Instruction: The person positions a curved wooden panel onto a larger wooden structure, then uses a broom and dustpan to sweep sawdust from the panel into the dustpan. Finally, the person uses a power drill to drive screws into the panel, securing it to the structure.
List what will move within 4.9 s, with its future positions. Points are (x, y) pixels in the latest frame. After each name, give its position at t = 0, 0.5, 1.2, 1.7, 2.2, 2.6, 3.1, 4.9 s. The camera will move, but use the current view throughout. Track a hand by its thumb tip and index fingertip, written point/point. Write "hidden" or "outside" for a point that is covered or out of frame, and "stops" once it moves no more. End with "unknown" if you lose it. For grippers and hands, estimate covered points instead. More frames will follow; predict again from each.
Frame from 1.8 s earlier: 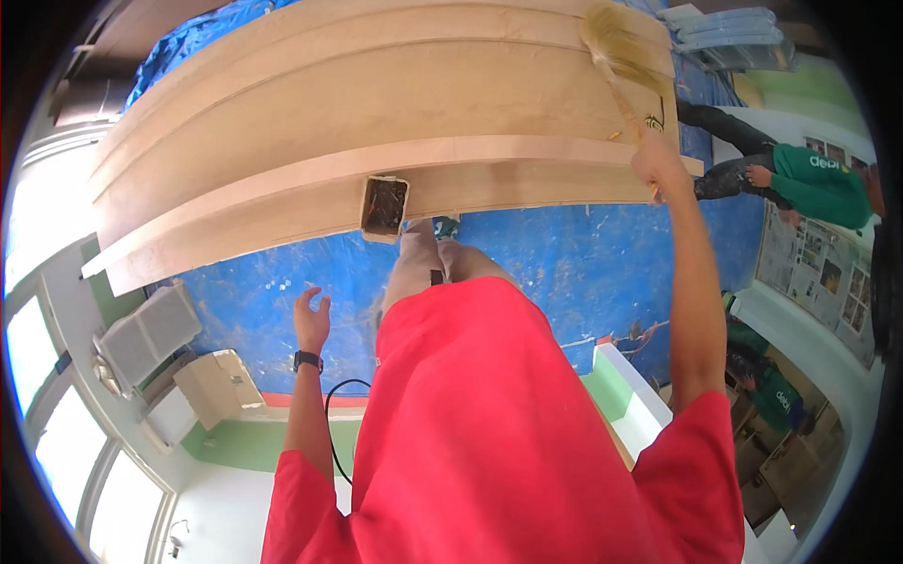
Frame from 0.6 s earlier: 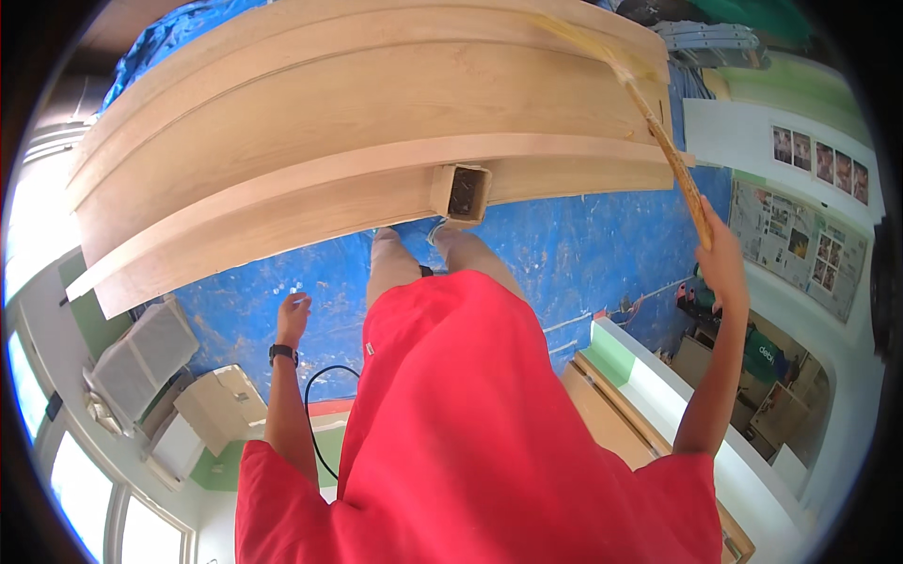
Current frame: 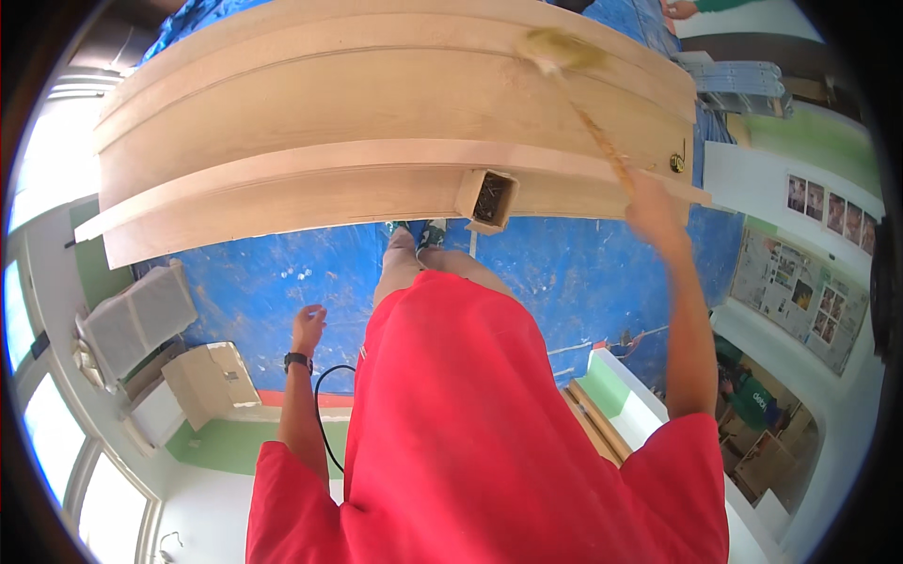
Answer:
straw broom with wooden handle: (567, 94) (619, 128) (515, 41) (282, 76) (459, 34) (513, 90) (261, 110) (344, 136)
left hand: (322, 309)/(319, 306) (330, 305)/(326, 301) (317, 324)/(313, 320) (259, 302)/(262, 301) (247, 264)/(252, 263) (240, 271)/(243, 270) (253, 274)/(257, 274) outside
right hand: (642, 204)/(626, 160) (712, 314)/(707, 261) (568, 113)/(556, 75) (367, 204)/(367, 146) (554, 335)/(569, 233) (534, 174)/(538, 136) (319, 240)/(324, 181) (416, 271)/(424, 211)

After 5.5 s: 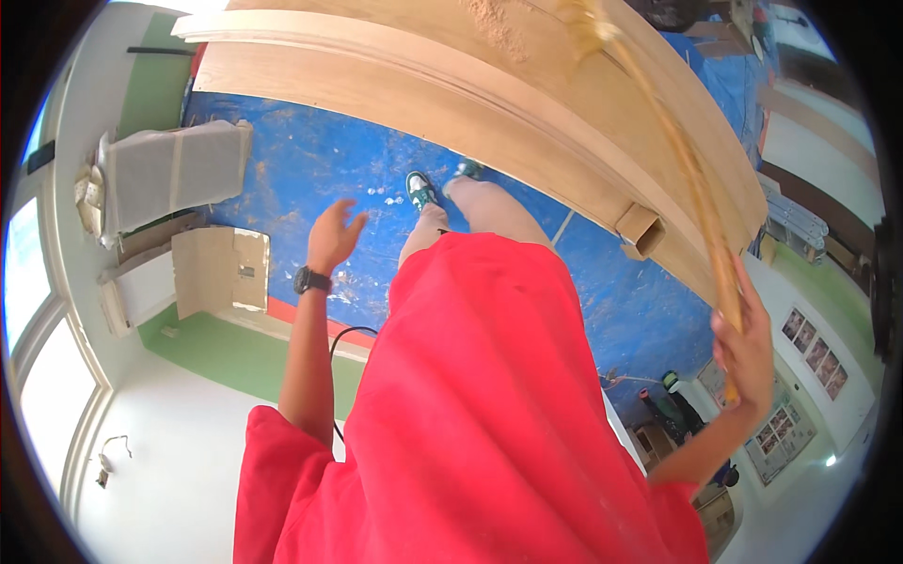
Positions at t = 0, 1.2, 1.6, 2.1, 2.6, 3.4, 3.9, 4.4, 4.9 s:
straw broom with wooden handle: (635, 73) outside outside outside outside outside outside (447, 11) outside
red dustpan with long black handle: (189, 56) (189, 56) (189, 56) (189, 56) (189, 56) (191, 35) outside outside outside
left hand: (364, 218)/(355, 210) (190, 150)/(196, 151) (187, 186)/(191, 187) (140, 129)/(145, 127) (134, 63)/(127, 64) (138, 67)/(135, 69) (111, 45)/(111, 46) unknown
right hand: (716, 319)/(733, 257) (403, 16)/outside (286, 67)/(319, 5) outside (135, 34)/outside (99, 99)/(134, 49) (313, 126)/(383, 95) (384, 84)/(424, 69) (175, 52)/(223, 22)

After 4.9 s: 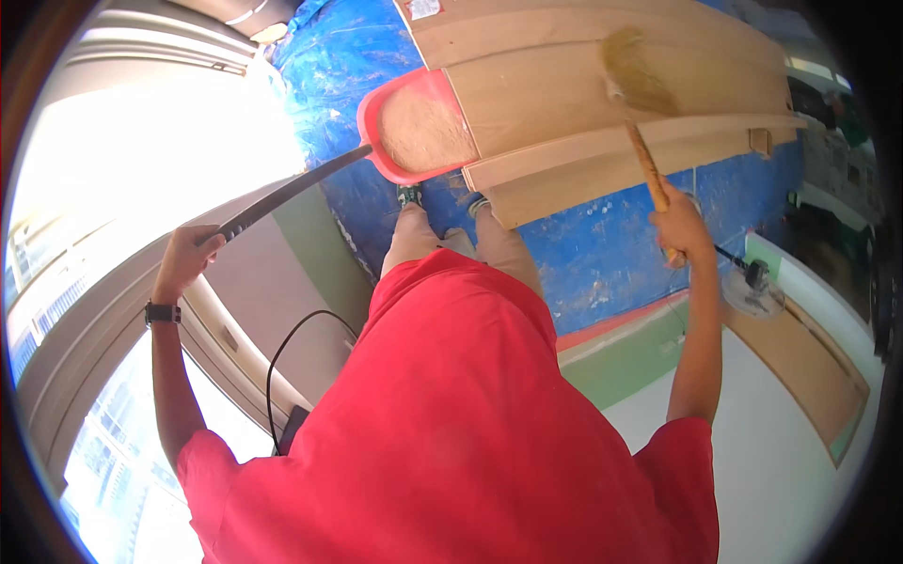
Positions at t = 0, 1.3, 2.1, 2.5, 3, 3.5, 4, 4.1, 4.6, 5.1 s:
straw broom with wooden handle: (626, 118) (756, 116) (569, 111) (472, 144) (444, 163) (703, 130) (601, 104) (575, 114) (573, 151) (611, 136)
red dustpan with long black handle: (412, 128) (414, 123) (409, 117) (405, 118) (393, 123) (403, 117) stops
left hand: (219, 238)/(217, 250) (220, 252)/(221, 262) (218, 220)/(222, 223) (222, 217)/(229, 219) (225, 213)/(233, 219) (228, 205)/(233, 219) (227, 204)/(233, 213) (226, 204)/(232, 213) (226, 204)/(229, 221) (231, 199)/(236, 212)
right hand: (659, 217)/(659, 176) (748, 153)/(749, 139) (601, 265)/(610, 214) (540, 320)/(546, 259) (584, 404)/(582, 329) (762, 326)/(771, 264) (666, 245)/(657, 200) (650, 276)/(640, 223) (668, 396)/(674, 332) (648, 275)/(643, 225)

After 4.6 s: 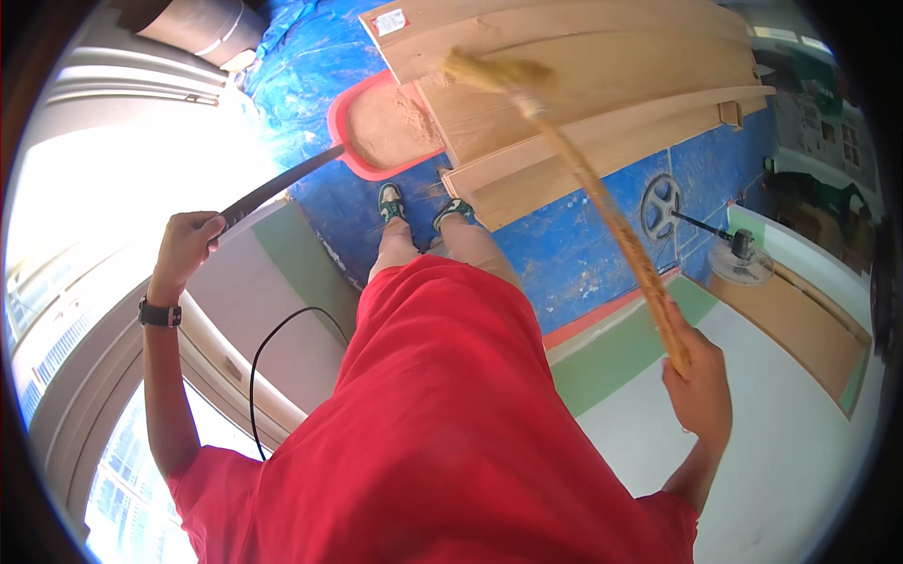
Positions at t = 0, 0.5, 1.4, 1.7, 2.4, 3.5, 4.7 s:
straw broom with wooden handle: (553, 137) (586, 120) (511, 155) (635, 116) (498, 105) (696, 94) (615, 99)
red dustpan with long black handle: (381, 128) (381, 129) (384, 129) (382, 125) (367, 113) (377, 109) (378, 116)
left hand: (219, 220)/(222, 238) (223, 215)/(229, 228) (223, 215)/(229, 226) (215, 210)/(222, 218) (193, 194)/(196, 215) (198, 194)/(206, 206) (200, 196)/(207, 210)
right hand: (677, 358)/(672, 294) (638, 248)/(627, 201) (632, 397)/(633, 335) (702, 327)/(710, 265) (583, 252)/(570, 200) (713, 173)/(709, 139) (668, 292)/(679, 234)

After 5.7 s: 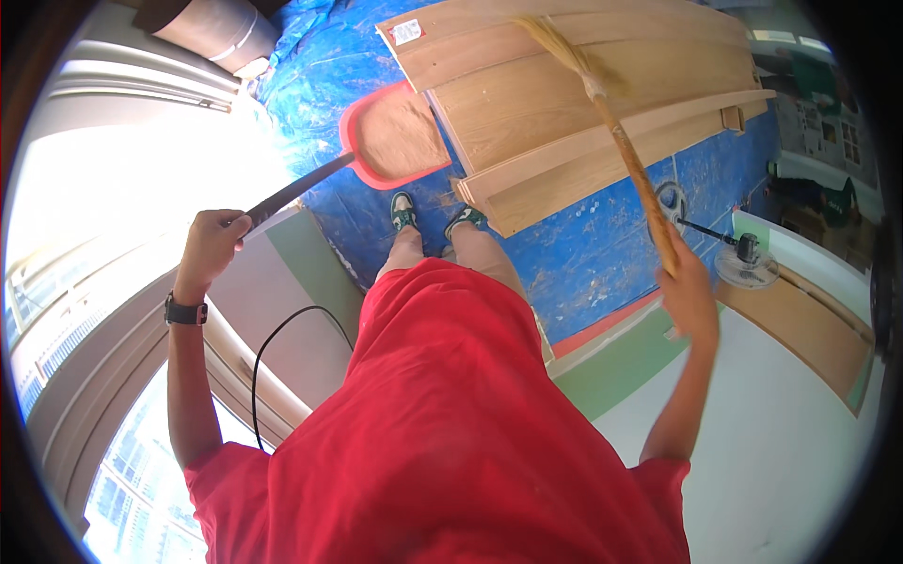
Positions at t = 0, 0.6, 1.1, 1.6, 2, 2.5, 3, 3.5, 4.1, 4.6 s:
straw broom with wooden handle: (607, 114) (445, 182) (610, 82) (469, 136) (589, 115) (430, 170) (636, 77) (617, 25) (380, 48) outside
red dustpan with long black handle: (392, 138) (392, 147) (391, 122) (383, 123) (396, 140) (393, 160) (395, 137) (372, 115) (334, 75) (326, 60)
left hand: (244, 219)/(248, 230) (254, 222)/(257, 233) (231, 205)/(238, 219) (228, 208)/(234, 225) (259, 225)/(259, 241) (269, 235)/(266, 248) (256, 230)/(260, 237) (235, 202)/(238, 219) (209, 142)/(212, 157) (195, 81)/(196, 89)
right hand: (664, 274)/(670, 224) (582, 343)/(574, 286) (686, 262)/(687, 203) (612, 312)/(606, 252) (626, 240)/(629, 195) (550, 345)/(547, 280) (687, 310)/(705, 240) (634, 118)/(641, 86) (534, 160)/(498, 105) (375, 17)/(390, 0)

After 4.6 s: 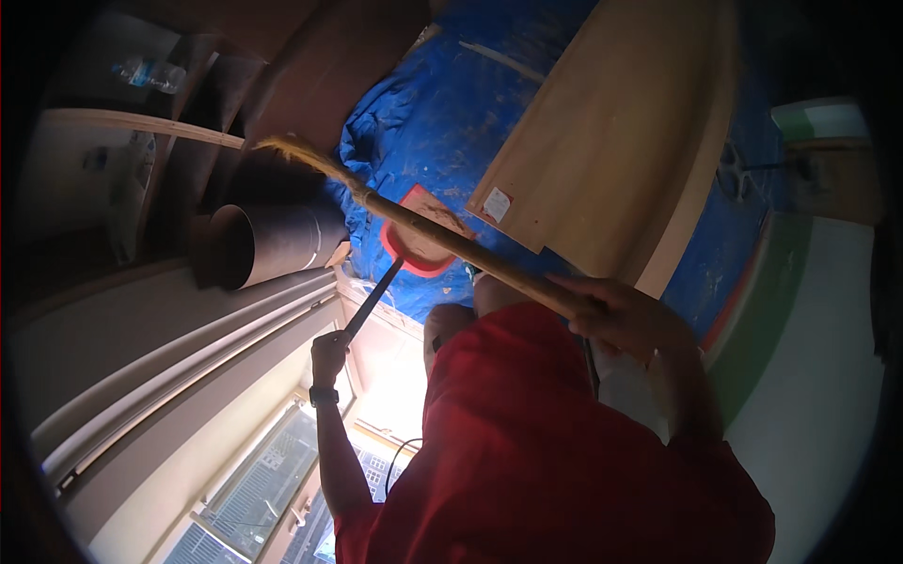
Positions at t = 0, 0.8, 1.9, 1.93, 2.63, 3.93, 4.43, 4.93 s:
straw broom with wooden handle: (389, 210) (454, 276) (542, 276) (542, 270) (515, 286) hidden hidden hidden
red dustpan with long black handle: (422, 237) (419, 255) (472, 265) (470, 263) (470, 263) hidden hidden hidden
teal corded power drill: hidden hidden hidden hidden hidden outside (624, 49) (619, 38)
left hand: (345, 337)/(350, 340) (357, 244)/(354, 242) (462, 255)/(461, 233) (457, 256)/(456, 231) (321, 207)/(317, 210) outside (522, 0)/outside (517, 10)/(507, 4)
right hand: (579, 332)/(556, 281) (411, 390)/(435, 372) (554, 269)/(546, 263) (557, 266)/(548, 260) (481, 342)/(469, 338) (537, 7)/(542, 13) (611, 57)/(613, 70) (615, 52)/(612, 54)

